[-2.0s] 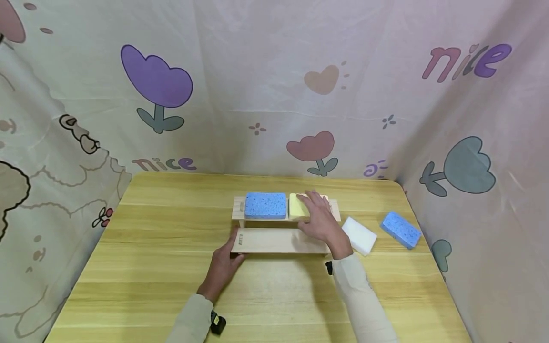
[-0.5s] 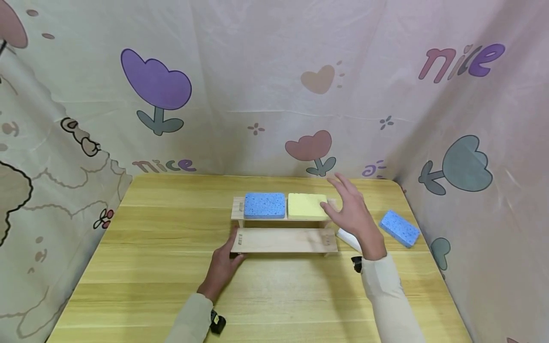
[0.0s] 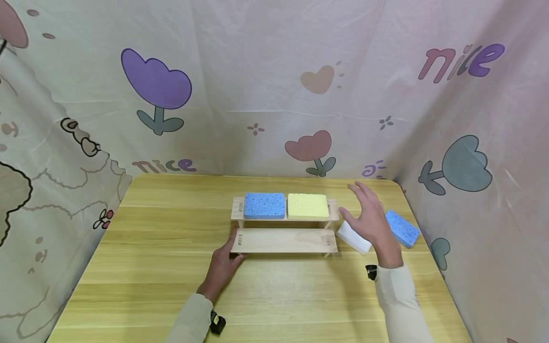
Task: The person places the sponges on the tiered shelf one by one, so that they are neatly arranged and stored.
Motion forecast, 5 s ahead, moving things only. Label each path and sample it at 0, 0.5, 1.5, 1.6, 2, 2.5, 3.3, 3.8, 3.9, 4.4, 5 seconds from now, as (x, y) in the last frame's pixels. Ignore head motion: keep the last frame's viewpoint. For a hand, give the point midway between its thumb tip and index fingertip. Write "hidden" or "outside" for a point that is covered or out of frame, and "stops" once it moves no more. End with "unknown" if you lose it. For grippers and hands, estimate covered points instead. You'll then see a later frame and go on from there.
white sponge: (357, 236) (357, 236) (356, 233) (356, 232) (355, 233) (354, 233) (355, 234) (359, 228) (360, 227) (362, 220) (357, 209)
right hand: (341, 199) (351, 209) (349, 230) (348, 231) (347, 234) (348, 235) (349, 235) (355, 229) (356, 227) (359, 220) (351, 210)

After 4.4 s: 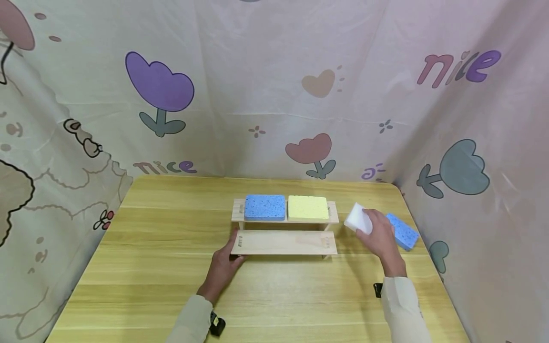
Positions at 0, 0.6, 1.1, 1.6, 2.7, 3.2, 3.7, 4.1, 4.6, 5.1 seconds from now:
white sponge: (362, 222) (357, 210) (345, 204) (321, 203) (279, 222) (267, 233) (261, 240) stops
right hand: (358, 222) (351, 212) (336, 207) (311, 208) (268, 227) (255, 238) (250, 244) stops

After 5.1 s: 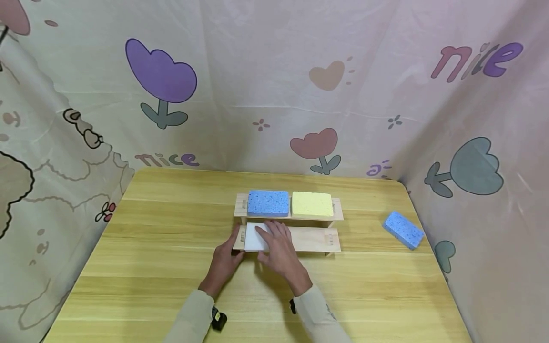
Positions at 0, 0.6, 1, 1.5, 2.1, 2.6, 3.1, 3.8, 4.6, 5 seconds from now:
right hand: (251, 241) (251, 240) (251, 241) (249, 242) (244, 249) (272, 237) (318, 223) (380, 212) (391, 221) (396, 226)

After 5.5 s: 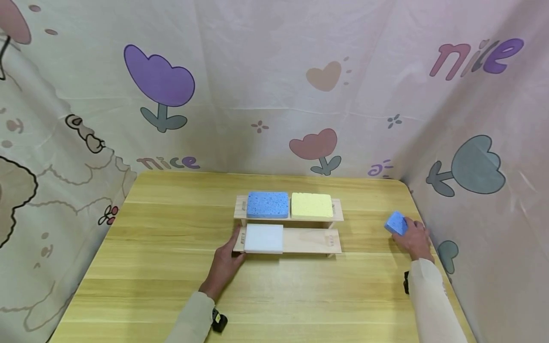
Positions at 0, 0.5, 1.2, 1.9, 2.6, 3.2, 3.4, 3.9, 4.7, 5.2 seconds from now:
blue sponge: (403, 229) (404, 228) (404, 229) (396, 216) (377, 207) (355, 215) (352, 216) (339, 225) (318, 235) (313, 238)
right hand: (399, 230) (399, 228) (399, 226) (392, 213) (370, 208) (346, 217) (344, 219) (331, 228) (310, 240) (304, 243)

